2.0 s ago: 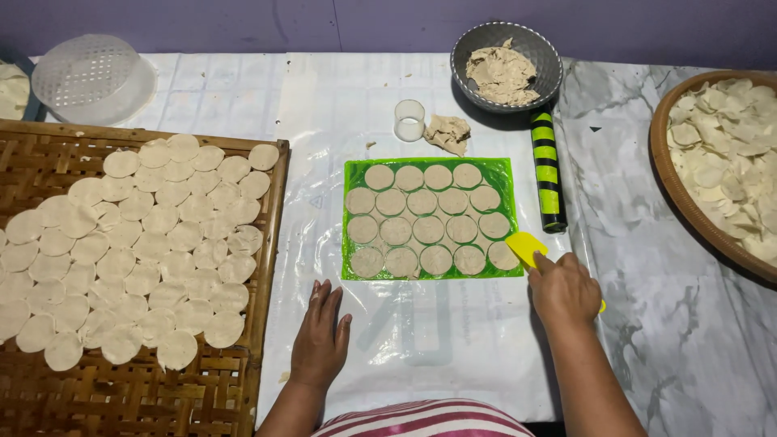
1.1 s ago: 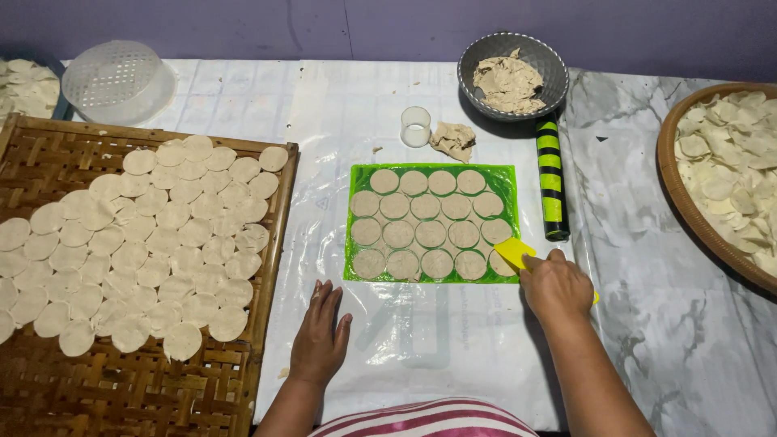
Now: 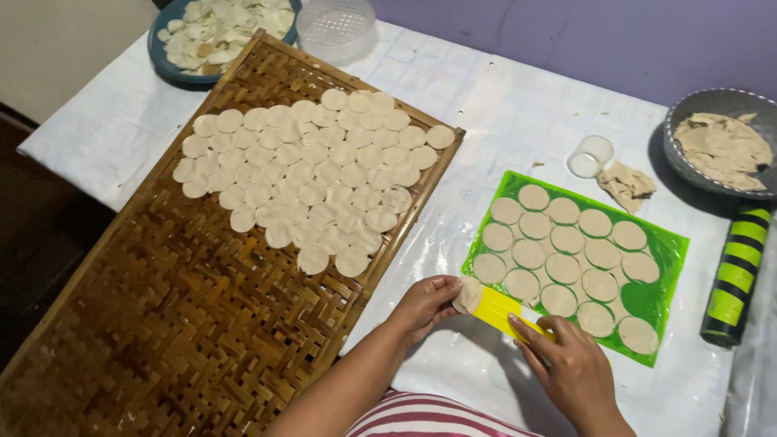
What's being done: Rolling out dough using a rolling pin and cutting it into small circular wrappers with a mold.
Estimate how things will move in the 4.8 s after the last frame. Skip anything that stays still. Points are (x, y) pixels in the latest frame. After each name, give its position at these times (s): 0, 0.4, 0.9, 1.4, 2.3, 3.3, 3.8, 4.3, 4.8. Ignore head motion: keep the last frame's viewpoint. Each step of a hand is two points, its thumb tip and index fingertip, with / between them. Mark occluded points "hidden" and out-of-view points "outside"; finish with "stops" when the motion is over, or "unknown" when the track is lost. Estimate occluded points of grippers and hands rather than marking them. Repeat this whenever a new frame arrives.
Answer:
yellow plastic spatula: (501, 312) (486, 306) (498, 311) (497, 310) (496, 314) (491, 321) (538, 304) (658, 311) (659, 296)
round dough wrapper: (467, 295) (387, 279) (289, 256) (292, 247) (277, 248) (286, 249) (290, 256) stops
left hand: (457, 280)/(470, 284) (406, 278)/(406, 271) (286, 255)/(282, 250) (299, 242)/(295, 238) (269, 246)/(269, 240) (284, 260)/(275, 245) (345, 251)/(332, 224) (448, 307)/(456, 284) (445, 307)/(454, 285)
right hand: (521, 347)/(513, 318) (505, 340)/(500, 315) (517, 342)/(513, 318) (517, 339)/(512, 315) (514, 345)/(510, 320) (513, 350)/(506, 326) (541, 329)/(554, 314) (655, 330)/(679, 312) (657, 311)/(667, 303)

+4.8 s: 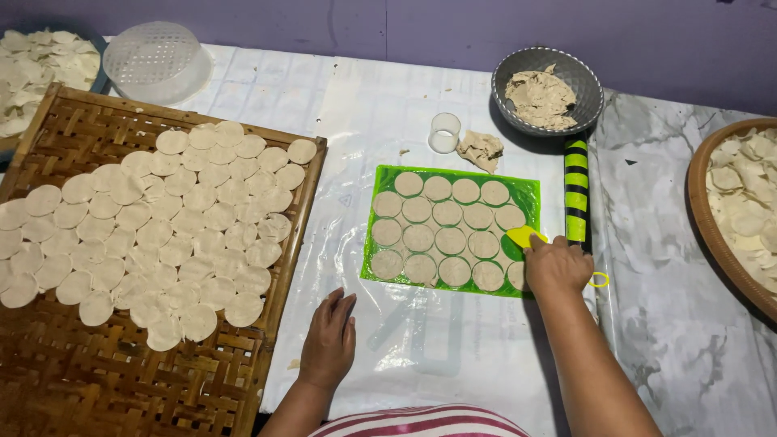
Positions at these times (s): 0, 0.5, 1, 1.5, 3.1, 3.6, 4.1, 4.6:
yellow plastic spatula: (526, 238) (519, 225) (385, 300) (387, 300) (402, 297) (460, 242) (515, 216) (514, 203)
round dough wrapper: (510, 217) (508, 210) (366, 298) (264, 274) (148, 136) (139, 143) stops
left hand: (350, 320)/(352, 296) (330, 299)/(336, 287) (348, 287)/(358, 284) (259, 269)/(260, 265) (138, 134)/(123, 111) (349, 260)/(349, 236) (361, 277)/(358, 252) (360, 275)/(356, 253)
right hand: (528, 252)/(534, 242) (516, 246)/(523, 224) (398, 318)/(383, 292) (404, 314)/(396, 291) (418, 309)/(412, 288) (464, 264)/(466, 248) (515, 230)/(520, 221) (509, 217)/(513, 208)

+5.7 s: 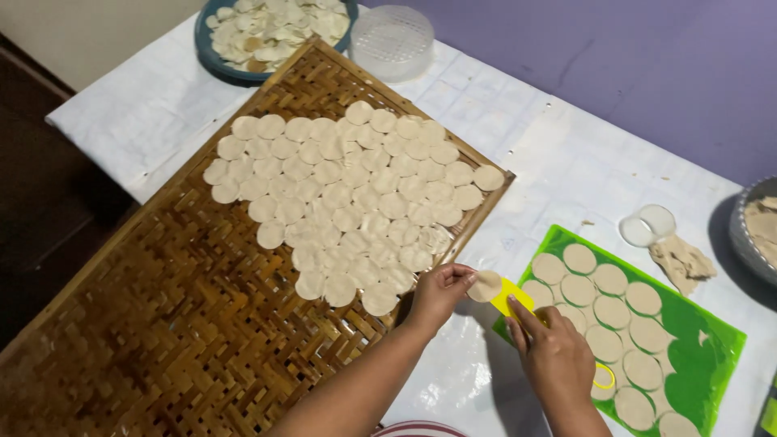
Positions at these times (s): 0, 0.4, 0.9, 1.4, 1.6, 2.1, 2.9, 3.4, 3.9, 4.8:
yellow plastic spatula: (512, 301) (516, 319) (530, 344) (523, 340) (521, 329) (620, 367) (699, 373) (690, 343) (732, 429) (690, 280)
round dough wrapper: (484, 286) (338, 176) (347, 124) (342, 116) (336, 119) stops
small dough scrap: hidden hidden hidden hidden hidden (689, 344) (691, 351) (680, 327) (709, 418) (678, 257)
left hand: (470, 275)/(472, 272) (339, 172)/(338, 168) (341, 114)/(340, 114) (330, 102)/(322, 90) (365, 127)/(366, 111) (489, 323)/(507, 318) (490, 335)/(507, 330) stops
right hand: (509, 324)/(511, 303) (524, 340)/(525, 320) (533, 349)/(531, 340) (529, 357)/(533, 341) (527, 352)/(531, 333) (615, 390)/(625, 376) (701, 392)/(707, 386) (686, 359)/(699, 351) outside/(742, 433) (714, 290)/(697, 297)

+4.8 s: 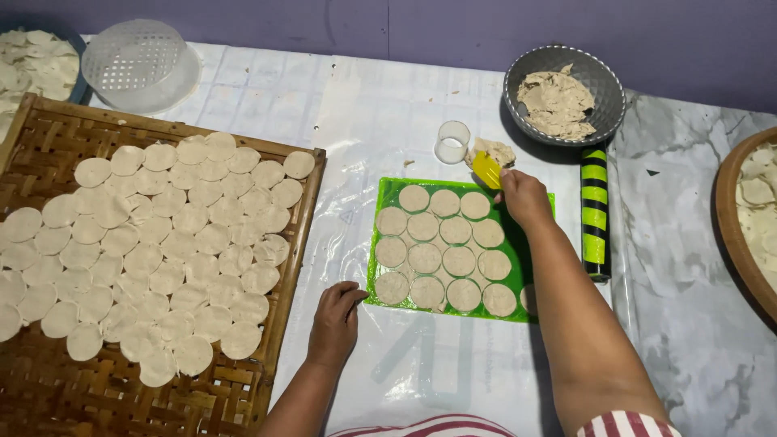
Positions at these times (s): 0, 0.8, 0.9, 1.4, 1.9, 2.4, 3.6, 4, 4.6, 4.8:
yellow plastic spatula: (488, 171) (537, 239) (531, 244) (516, 247) (503, 236) (377, 272) hidden (418, 281) (387, 291) (429, 291)
round dough wrapper: (488, 233) (488, 233) (488, 233) (488, 233) (484, 225) (357, 267) (55, 178) (50, 182) (38, 174) (38, 174)
left hand: (354, 307)/(364, 294) (353, 305)/(364, 294) (354, 306)/(365, 295) (353, 307)/(363, 295) (346, 292)/(352, 283) (337, 270)/(347, 265) (23, 171)/(24, 166) (13, 187)/outside (325, 287)/(328, 272) (345, 303)/(346, 286)
right hand: (504, 172)/(500, 182) (540, 256)/(544, 243) (531, 264)/(538, 250) (515, 264)/(521, 252) (499, 255)/(505, 236) (386, 295)/(377, 270) unknown

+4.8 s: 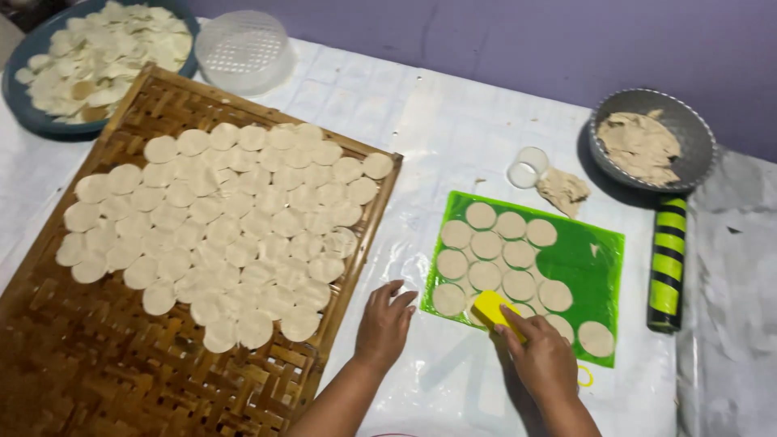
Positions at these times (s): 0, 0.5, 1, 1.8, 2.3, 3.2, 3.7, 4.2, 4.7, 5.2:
yellow plastic spatula: (495, 312) (565, 262) (562, 249) (530, 246) (436, 302) hidden hidden (438, 329) (440, 319) (620, 362)
round dough wrapper: (541, 232) (541, 232) (541, 232) (512, 229) (410, 294) (157, 155) (150, 154) (145, 158) stops
left hand: (411, 309)/(414, 294) (407, 307)/(413, 293) (406, 307)/(413, 293) (393, 284)/(403, 281) (400, 287)/(403, 283) (152, 159)/(148, 150) (138, 166)/(140, 152) (188, 176)/(164, 149) (410, 300)/(411, 273) (421, 310)/(417, 283)
right hand: (500, 330)/(503, 308) (564, 279)/(571, 271) (558, 265)/(566, 258) (526, 265)/(528, 243) (440, 322)/(435, 298) unknown

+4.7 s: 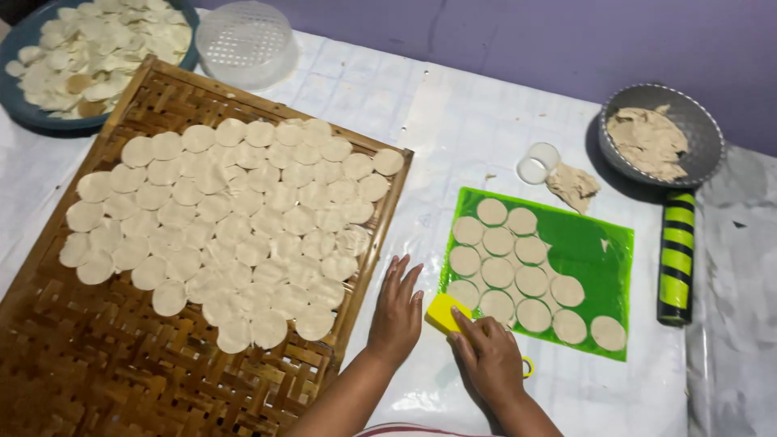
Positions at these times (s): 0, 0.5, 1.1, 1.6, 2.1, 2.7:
yellow plastic spatula: (448, 314) (624, 355) (632, 369) (629, 356) (606, 335) (477, 325)
round dough wrapper: (608, 333) (608, 333) (608, 333) (648, 348) (630, 336) (452, 324)
left hand: (419, 295)/(420, 269) (429, 306)/(425, 279) (428, 305)/(423, 281) (426, 305)/(422, 280) (425, 291)/(429, 275) (436, 296)/(440, 291)
right hand: (454, 338)/(454, 312) (618, 379)/(634, 362) (623, 389)/(634, 373) (620, 376)/(631, 360) (597, 358)/(609, 335) (481, 350)/(478, 322)

